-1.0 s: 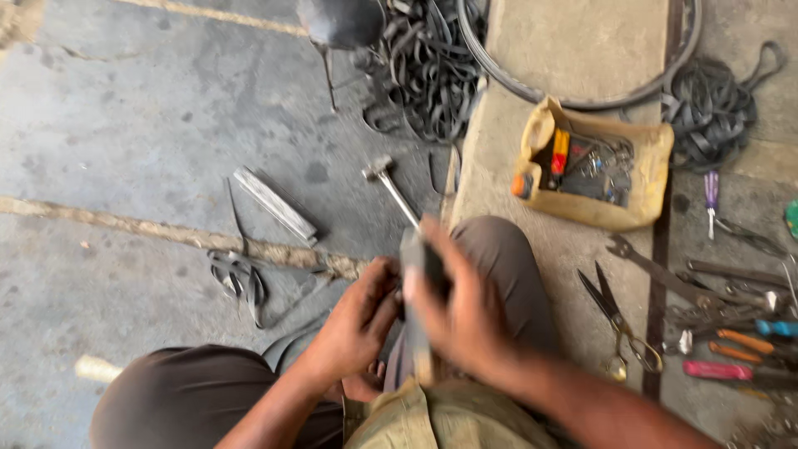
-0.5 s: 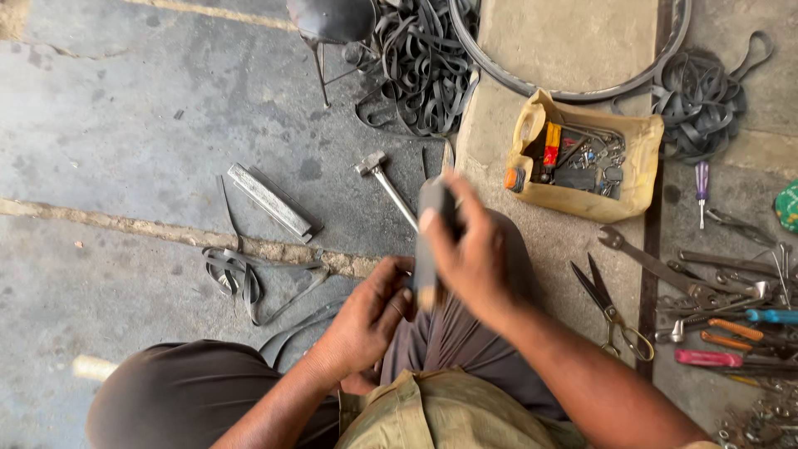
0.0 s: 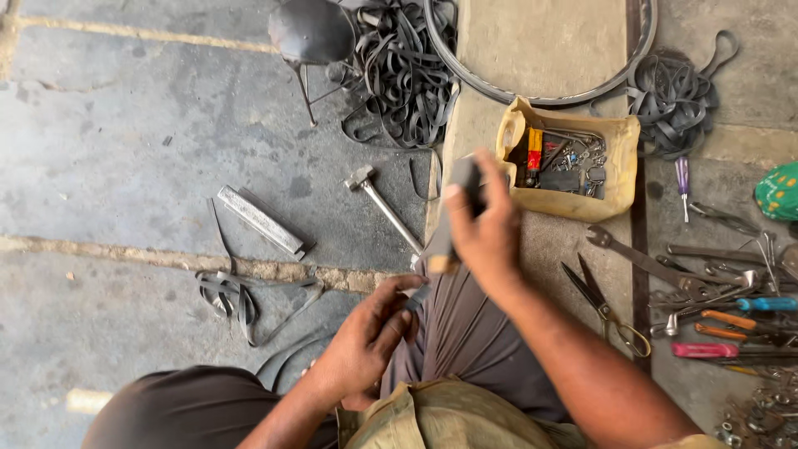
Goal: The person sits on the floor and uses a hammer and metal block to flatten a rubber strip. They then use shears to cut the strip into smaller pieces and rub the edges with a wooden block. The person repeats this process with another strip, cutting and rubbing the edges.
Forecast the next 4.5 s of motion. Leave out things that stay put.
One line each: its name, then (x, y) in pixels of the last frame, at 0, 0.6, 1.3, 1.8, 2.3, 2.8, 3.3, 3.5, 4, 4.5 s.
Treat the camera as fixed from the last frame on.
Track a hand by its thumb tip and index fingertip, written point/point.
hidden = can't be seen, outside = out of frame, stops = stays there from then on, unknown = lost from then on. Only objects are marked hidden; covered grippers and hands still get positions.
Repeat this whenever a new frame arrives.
dark wooden sanding block: (454, 215) (549, 276) (560, 273) stops
small black rubber strip: (416, 298) (374, 265) (381, 282) (392, 275) (412, 290) (411, 264) (411, 260) (411, 243) (405, 239) (411, 246)
yellow and red glue tube: (535, 150) (535, 150) (535, 150) (535, 150) (535, 150) (538, 120) (544, 126) (567, 122) (428, 251) (437, 258)
left hand: (398, 309)/(411, 277) (372, 274)/(376, 272) (378, 293)/(359, 238) (391, 295)/(391, 269) (410, 289)/(415, 300) (404, 271)/(415, 284) (407, 267)/(409, 274) (409, 252)/(415, 257) (404, 246)/(416, 248) (408, 255)/(414, 258)
right hand: (456, 202)/(478, 167) (533, 253)/(545, 221) (414, 232)/(417, 202) (388, 282)/(400, 281) (416, 264)/(429, 267) (525, 147)/(529, 142) (541, 149)/(542, 140) (573, 139)/(578, 120) (441, 244)/(445, 238) (453, 253)/(440, 227)

